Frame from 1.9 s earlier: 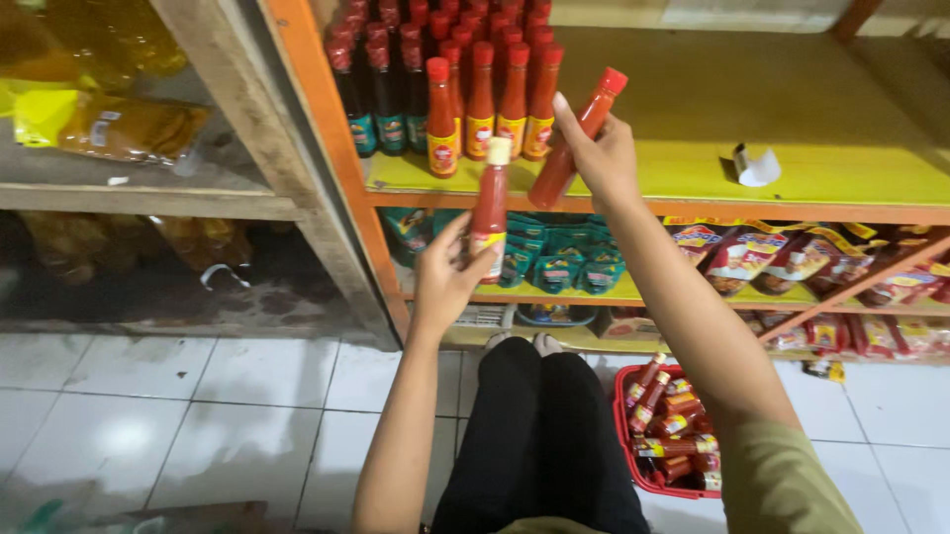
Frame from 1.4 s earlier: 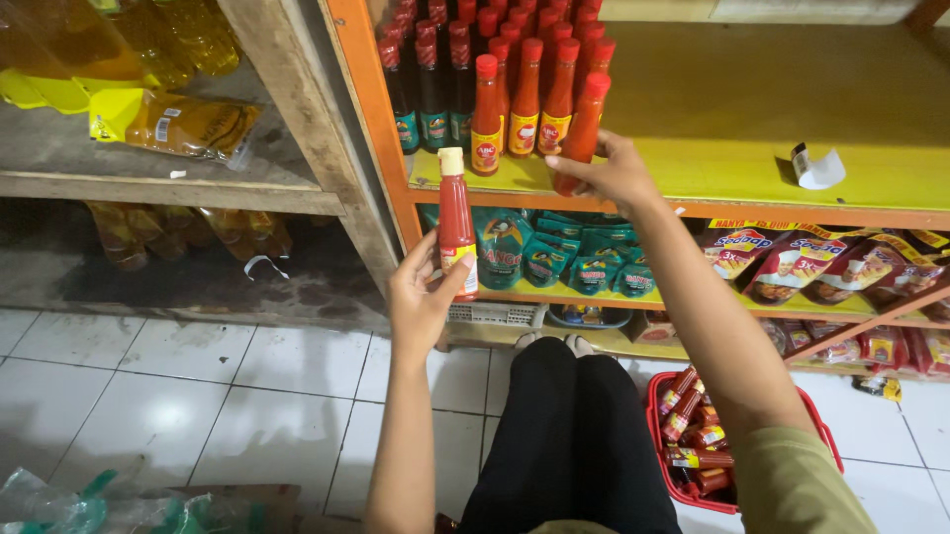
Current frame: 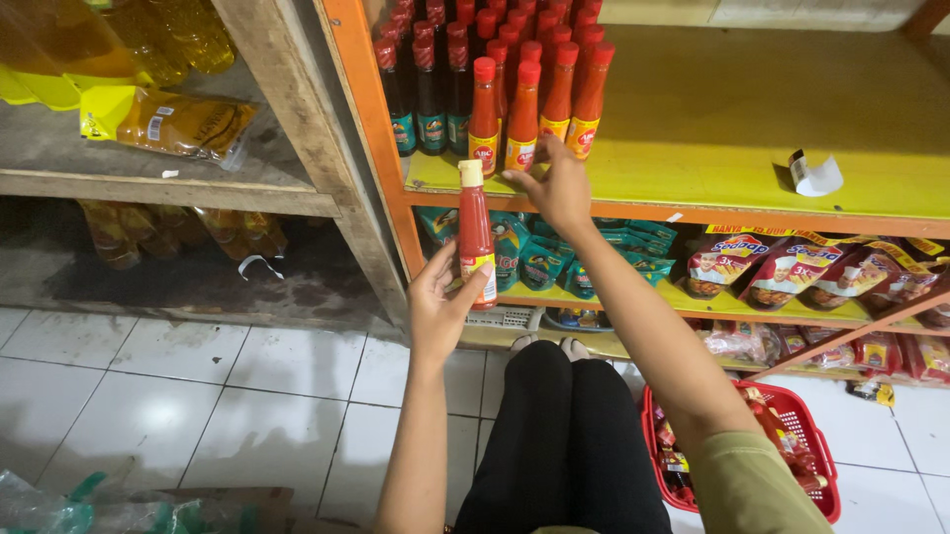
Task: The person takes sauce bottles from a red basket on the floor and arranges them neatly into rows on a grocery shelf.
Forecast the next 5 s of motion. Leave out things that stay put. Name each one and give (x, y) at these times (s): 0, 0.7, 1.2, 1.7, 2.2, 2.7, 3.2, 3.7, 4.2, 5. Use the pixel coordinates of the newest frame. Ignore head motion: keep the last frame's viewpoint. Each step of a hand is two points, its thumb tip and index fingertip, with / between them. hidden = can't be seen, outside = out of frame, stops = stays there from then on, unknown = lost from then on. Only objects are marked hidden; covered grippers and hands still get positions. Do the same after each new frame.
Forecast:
cream-capped sauce bottle: (475, 237) (480, 233) (502, 225) (668, 137) (651, 121) stops
red-capped chili sauce bottle: hidden hidden hidden hidden hidden (726, 400) (750, 379) (779, 380) (785, 383) (754, 348)
left hand: (488, 269)/(471, 233) (493, 269)/(475, 232) (515, 264)/(484, 220) (610, 254)/(588, 192) (673, 266)/(658, 222) (696, 415)/(711, 388) (680, 398)/(676, 380) (709, 397)/(706, 390) (718, 419)/(715, 410) (693, 374)/(686, 364)
right hand: (504, 174)/(532, 147) (493, 171)/(528, 163) (542, 211)/(530, 207) (638, 155)/(665, 132) (666, 159)/(709, 136) (764, 459)/(763, 457) (689, 385)/(699, 406) (745, 457)/(736, 452) (700, 515)/(707, 524) (776, 453)/(771, 453)

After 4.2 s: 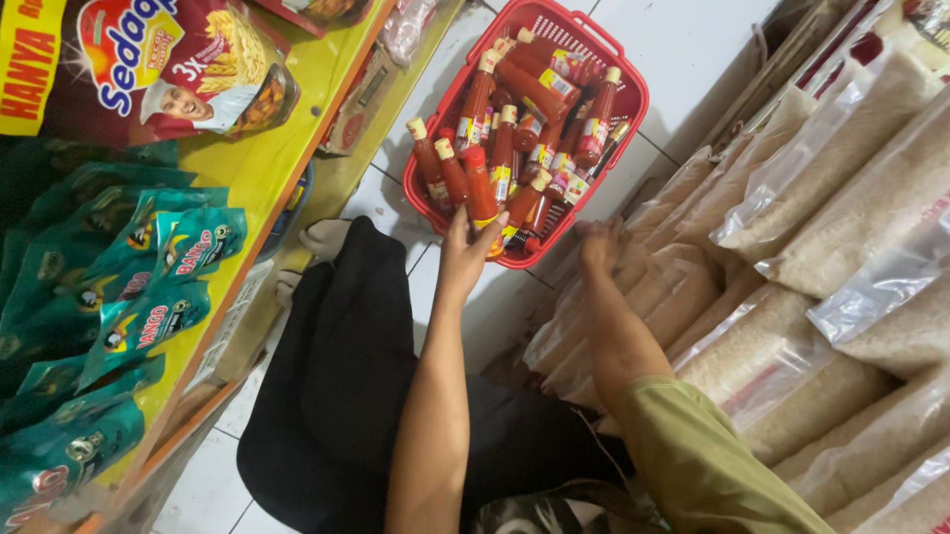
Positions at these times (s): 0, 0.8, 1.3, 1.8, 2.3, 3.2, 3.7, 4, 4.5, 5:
red-capped chili sauce bottle: (482, 200) (401, 214) (397, 218) (394, 206) (408, 166) (406, 173) (419, 220) (404, 311) hidden hidden
cream-capped sauce bottle: (528, 89) (528, 89) (528, 89) (528, 89) (512, 96) (580, 83) (479, 178) (393, 206) outside outside
cream-capped sauce bottle: (543, 71) (543, 71) (543, 71) (543, 71) (524, 76) (489, 126) (462, 164) (432, 181) hidden hidden
cream-capped sauce bottle: hidden (544, 121) (528, 164) (504, 153) (504, 153) (504, 153) (504, 153) hidden hidden hidden
left hand: (502, 220)/(495, 201) (432, 210)/(422, 189) (425, 214)/(412, 192) (433, 212)/(419, 188) (458, 196)/(447, 172) (445, 192)/(432, 170) (439, 208)/(440, 187) (427, 247)/(445, 228) outside outside
right hand: (593, 219)/(605, 215) (588, 137)/(587, 134) (567, 177)/(583, 168) (551, 109)/(560, 100) (519, 138)/(554, 85) (572, 130)/(598, 93) (487, 235)/(487, 170) (447, 246)/(429, 208) outside outside

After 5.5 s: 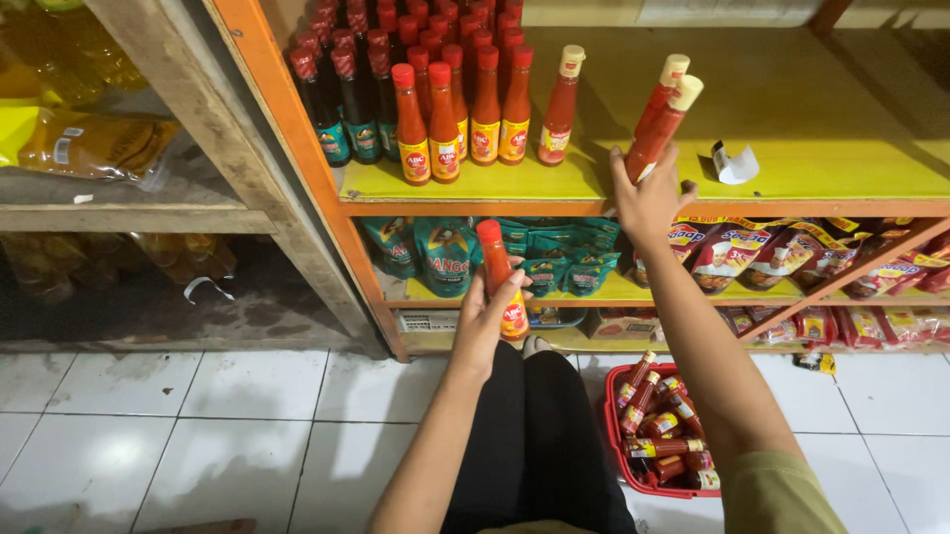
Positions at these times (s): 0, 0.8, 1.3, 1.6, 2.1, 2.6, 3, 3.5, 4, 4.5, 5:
cream-capped sauce bottle: (560, 108) (560, 108) (560, 108) (560, 108) (560, 108) (560, 108) (560, 108) (560, 108) (560, 108) (545, 117) (520, 120)
red-capped chili sauce bottle: (502, 280) (516, 288) (486, 192) (484, 126) (482, 128) (485, 128) (486, 126) stops
cream-capped sauce bottle: (658, 133) (638, 130) stops
left hand: (516, 278)/(516, 258) (529, 287)/(530, 267) (509, 198)/(486, 168) (443, 166)/(393, 134) (427, 170)/(392, 145) (439, 170)/(410, 147) (443, 168)/(410, 150) (448, 174)/(408, 154) stops
right hand: (614, 155)/(656, 137) (598, 168)/(690, 140) (486, 234)/(491, 200) (473, 177)/(487, 150) (473, 180)/(491, 147) (471, 174)/(496, 152) (473, 173)/(497, 154) (508, 149)/(531, 118) (530, 149)/(544, 137) (533, 160)/(548, 139) (514, 167)/(526, 144)

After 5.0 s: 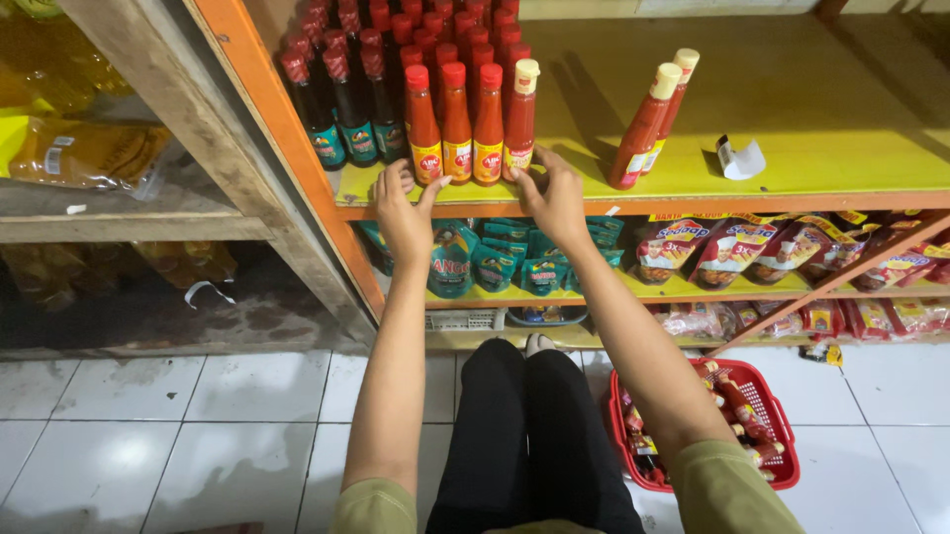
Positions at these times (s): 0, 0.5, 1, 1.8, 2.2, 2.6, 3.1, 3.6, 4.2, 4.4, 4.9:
cream-capped sauce bottle: (643, 129) (643, 129) (625, 131) (549, 69) (549, 69) (549, 69) (556, 44) (546, 52) (553, 2) stops
cream-capped sauce bottle: (669, 104) (669, 104) (669, 104) (669, 104) (601, 117) (550, 127) (550, 127) (550, 127) (555, 118) (547, 110) (541, 99)
left hand: (447, 179)/(407, 163) (480, 171)/(425, 143) (533, 156)/(528, 122) (528, 157)/(514, 116) stops
right hand: (514, 170)/(526, 146) (609, 174)/(644, 163) (581, 172)/(630, 147) (569, 133)/(595, 118) (579, 157)/(597, 145) (577, 137)/(583, 122) (548, 118)/(552, 95) (543, 126)/(547, 108) (560, 167)/(564, 125) (544, 156)/(554, 133) (540, 148)/(550, 132)

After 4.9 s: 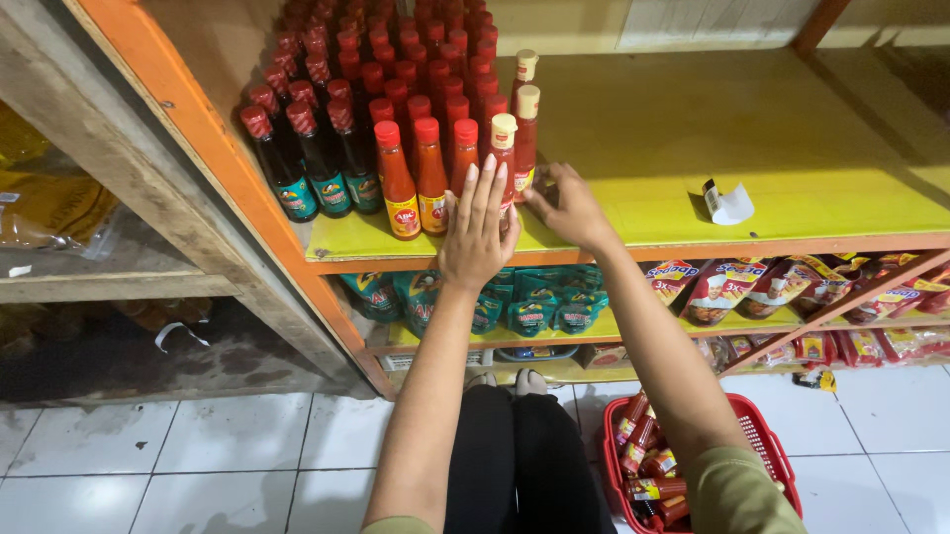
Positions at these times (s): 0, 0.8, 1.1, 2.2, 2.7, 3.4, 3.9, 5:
cream-capped sauce bottle: (524, 144) (525, 131) (523, 121) (523, 120) (524, 122) (518, 139) stops
cream-capped sauce bottle: hidden hidden hidden hidden hidden hidden (695, 426) (640, 413)
left hand: (509, 206)/(500, 170) (510, 207)/(499, 171) (510, 208)/(497, 172) (511, 207)/(498, 171) (511, 207)/(498, 172) (535, 227)/(505, 195) (655, 451)/(649, 405) (637, 438)/(630, 420)
right hand: (525, 193)/(535, 175) (515, 186)/(531, 155) (524, 172)/(533, 151) (516, 174)/(532, 156) (515, 177)/(532, 156) (556, 247)/(582, 217) (706, 465)/(708, 465) (687, 416)/(694, 442)

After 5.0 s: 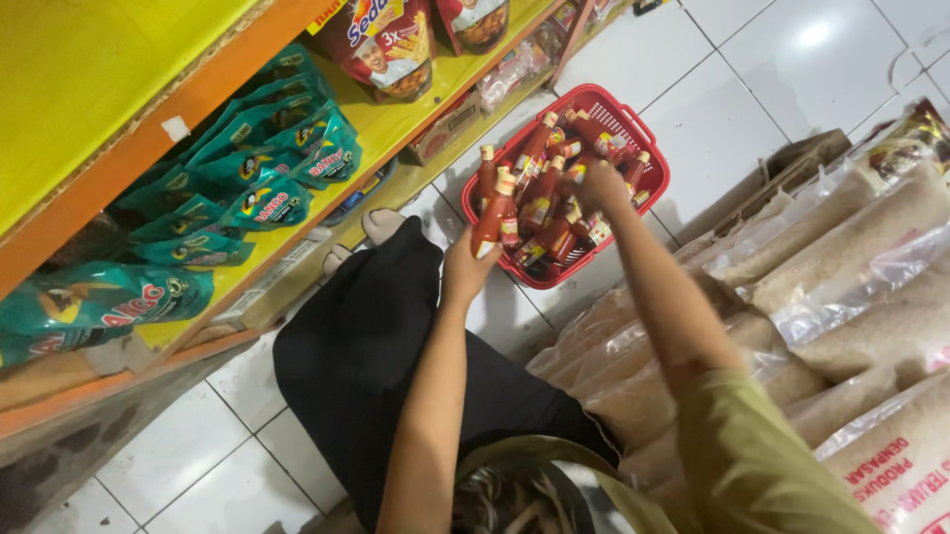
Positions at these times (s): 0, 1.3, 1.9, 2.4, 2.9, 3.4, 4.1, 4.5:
cream-capped sauce bottle: (493, 215) (460, 200) (257, 480) outside outside outside outside outside
cream-capped sauce bottle: hidden (477, 189) (345, 393) outside outside outside outside outside
cream-capped sauce bottle: hidden (525, 193) (414, 364) outside outside (289, 486) outside outside
left hand: (502, 243)/(490, 226) (476, 218)/(458, 208) (313, 501)/(284, 420) outside outside outside outside outside
right hand: (555, 169)/(576, 188) (510, 214)/(509, 205) (385, 410)/(368, 358) outside/(336, 495) outside (287, 488)/(261, 447) outside outside

